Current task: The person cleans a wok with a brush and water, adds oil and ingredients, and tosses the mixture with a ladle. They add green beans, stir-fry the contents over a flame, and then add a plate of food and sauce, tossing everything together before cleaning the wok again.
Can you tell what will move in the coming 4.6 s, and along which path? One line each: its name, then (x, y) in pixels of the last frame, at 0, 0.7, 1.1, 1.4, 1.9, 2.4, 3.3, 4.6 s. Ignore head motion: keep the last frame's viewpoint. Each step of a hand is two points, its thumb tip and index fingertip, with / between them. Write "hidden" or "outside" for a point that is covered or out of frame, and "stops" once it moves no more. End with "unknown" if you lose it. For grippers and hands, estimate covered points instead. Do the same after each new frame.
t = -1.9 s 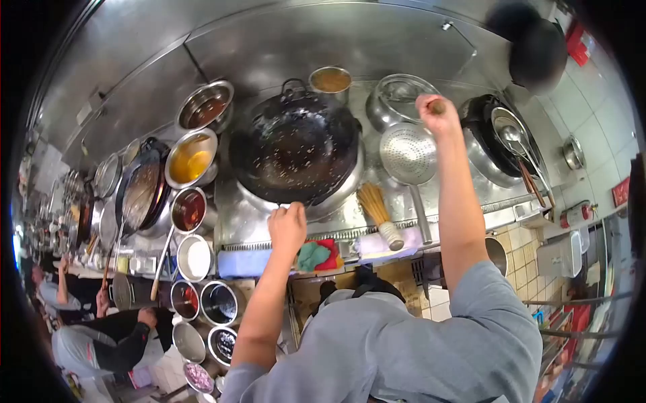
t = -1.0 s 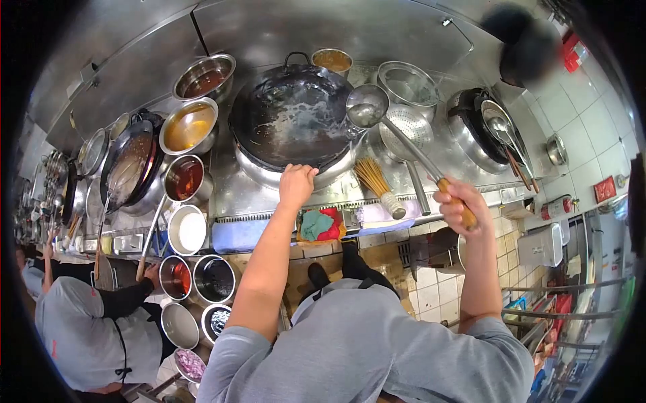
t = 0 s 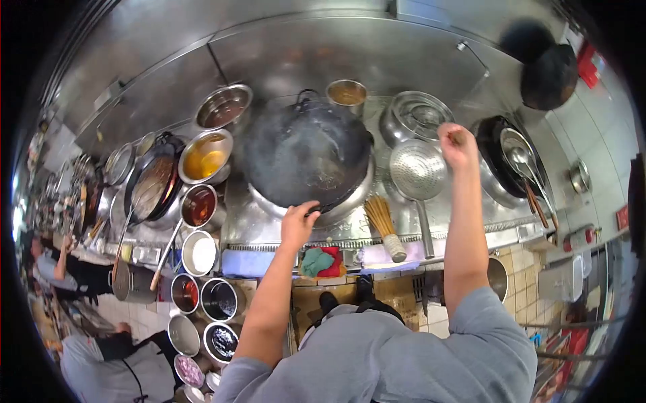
large black wok: (308, 153) (303, 159) (300, 159) (295, 160) (263, 186) (281, 179) (293, 158) (288, 183)
long steel ladle with wooden grip: (436, 123) (404, 189) (436, 217) (426, 230) stops
bamboo wok brush: (385, 228) (385, 228) (385, 228) (385, 228) (344, 174) (313, 171) (316, 174) (424, 159)
left hand: (317, 212)/(315, 209) (318, 215)/(316, 211) (316, 214)/(312, 212) (316, 214)/(312, 215) (312, 236)/(300, 220) (318, 214)/(314, 216) (318, 213)/(314, 214) (320, 255)/(310, 258)
right hand: (455, 124)/(457, 127) (453, 235)/(435, 225) (443, 266)/(449, 246) (398, 247)/(406, 231) (374, 192)/(363, 173) (336, 174)/(325, 168) (332, 177)/(329, 171) (434, 178)/(436, 168)

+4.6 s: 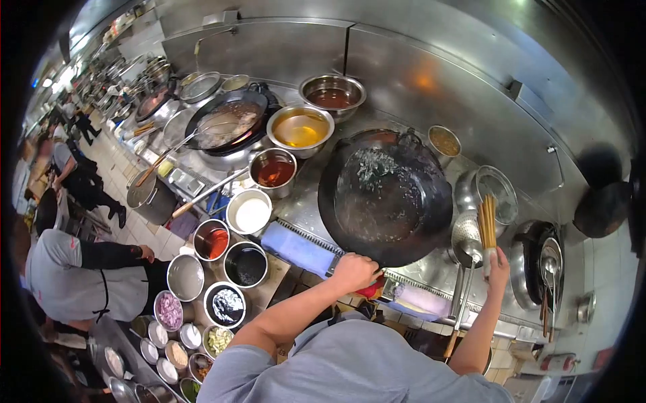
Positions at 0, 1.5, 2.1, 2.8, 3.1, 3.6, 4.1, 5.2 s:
large black wok: (385, 197) (398, 182) (395, 176) (399, 181) (404, 188) (414, 198) (409, 189) (389, 179)
long steel ladle with wooden grip: (465, 297) (465, 297) (465, 297) (465, 297) (465, 297) (465, 297) (469, 303) (334, 147)
bamboo wok brush: (489, 234) (528, 100) (364, 194) (495, 144) (469, 228) (428, 269) stops
left hand: (380, 274)/(369, 272) (401, 242)/(390, 240) (392, 240)/(392, 235) (393, 240)/(393, 232) (391, 239)/(395, 232) (398, 248)/(396, 238) (392, 238)/(390, 229) (276, 343)/(279, 344)
right hand: (492, 254)/(496, 246) (538, 155)/(551, 130) (391, 215)/(387, 195) (493, 163)/(504, 156) (467, 265)/(475, 251) (430, 310)/(433, 302) (447, 339)/(450, 336) (339, 187)/(340, 187)

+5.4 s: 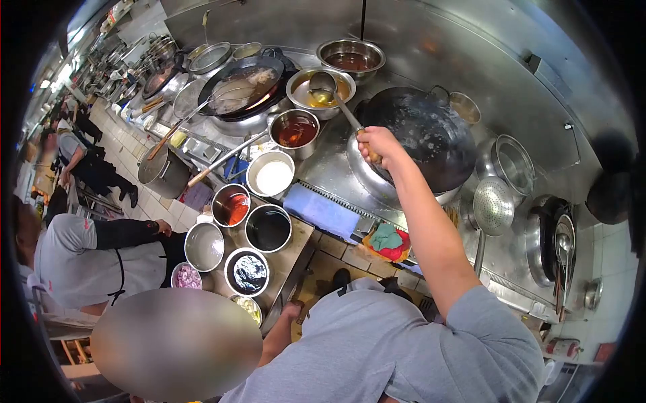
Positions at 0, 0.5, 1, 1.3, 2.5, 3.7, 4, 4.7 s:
long steel ladle with wooden grip: (346, 114) (436, 151) (481, 171) (463, 178) hidden hidden hidden hidden
small shallow steel bowl: outside outside outside outside outside outside outside (257, 395)
mix of carrot strips and aromatics: hidden hidden hidden hidden outside outside outside (264, 389)
left hand: (302, 306)/(302, 308) (309, 290)/(308, 292) (322, 280)/(321, 279) (316, 285)/(316, 284) outside outside outside outside/(273, 402)
right hand: (359, 140)/(359, 140) (438, 190)/(433, 181) (490, 232)/(486, 214) (463, 231)/(472, 211) outside (237, 342)/(230, 332) (240, 344)/(234, 343) (206, 333)/(211, 335)

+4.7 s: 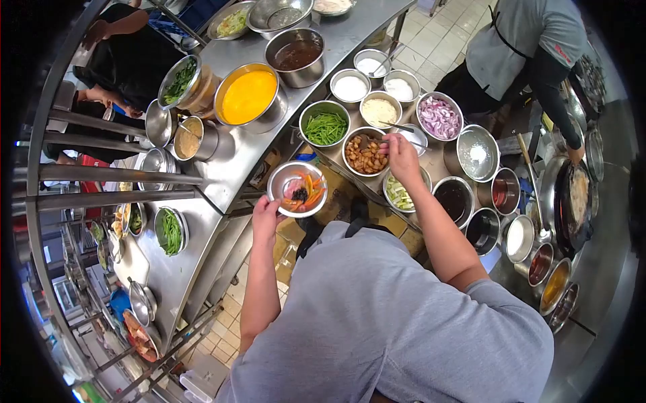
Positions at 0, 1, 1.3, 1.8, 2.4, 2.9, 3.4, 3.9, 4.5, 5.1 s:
long steel ladle with wooden grip: hidden hidden (481, 357) (481, 357) (458, 402) outside outside outside (472, 364) (439, 326)
small shallow steel bowl: (297, 188) (336, 135) (327, 132) (316, 180) (466, 350) (493, 375) (504, 372) (516, 366) (318, 229) (161, 262)
mix of carrot strips and aromatics: (302, 192) (340, 141) (325, 137) (309, 179) (465, 323) (491, 355) (483, 352) stops
left hand: (278, 199)/(278, 199) (312, 145)/(310, 145) (302, 142)/(304, 130) (287, 175)/(295, 164) (462, 325)/(461, 320) (498, 363)/(496, 361) (498, 359)/(500, 357) (514, 350)/(514, 348) (296, 228)/(300, 226) (164, 265)/(167, 264)
right hand: (393, 137)/(385, 140) (406, 150)/(395, 140) (413, 162)/(407, 159) (382, 307)/(397, 312) (427, 380)/(431, 382) (407, 401)/(408, 400) (390, 398)/(391, 400) (414, 399)/(418, 400) (433, 366)/(442, 352) (426, 356)/(431, 335)

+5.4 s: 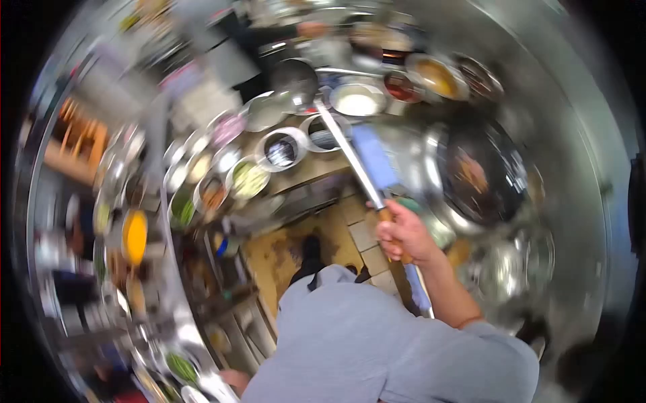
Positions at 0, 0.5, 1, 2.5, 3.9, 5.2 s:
long steel ladle with wooden grip: (345, 151) (496, 204) (477, 233) (487, 204) (472, 181) (475, 197)
left hand: (218, 354)/(216, 358) (336, 199)/(332, 204) (456, 194)/(458, 194) (453, 190)/(460, 193) (455, 192)/(457, 192) (302, 224)/(298, 223)
right hand: (384, 227)/(374, 204) (478, 240)/(486, 237) (458, 304)/(475, 289) (460, 224)/(471, 226) (450, 219)/(458, 214) (461, 248)/(474, 238)

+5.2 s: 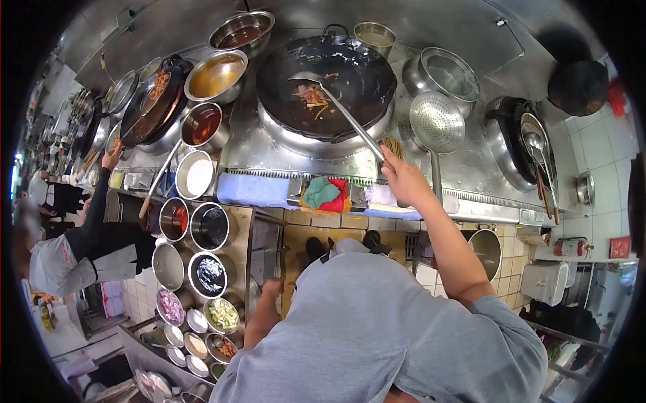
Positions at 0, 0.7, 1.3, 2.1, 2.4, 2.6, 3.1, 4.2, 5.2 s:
long steel ladle with wooden grip: (346, 116) (344, 114) (403, 133) (363, 125) (422, 135) (390, 121) (361, 121) (402, 153) (340, 110)
left hand: (285, 279)/(283, 282) (297, 254)/(297, 255) (289, 265)/(290, 267) (291, 272)/(291, 272) (280, 269)/(282, 269) (283, 260)/(284, 262) (292, 259)/(294, 259) (295, 250)/(296, 250) (295, 255)/(296, 258)
right hand: (386, 170)/(386, 149) (373, 150)/(374, 131) (461, 179)/(452, 156) (413, 170)/(402, 151) (496, 195)/(485, 168) (438, 163)/(432, 142) (378, 143)/(374, 134) (421, 173)/(411, 152) (367, 148)/(363, 135)

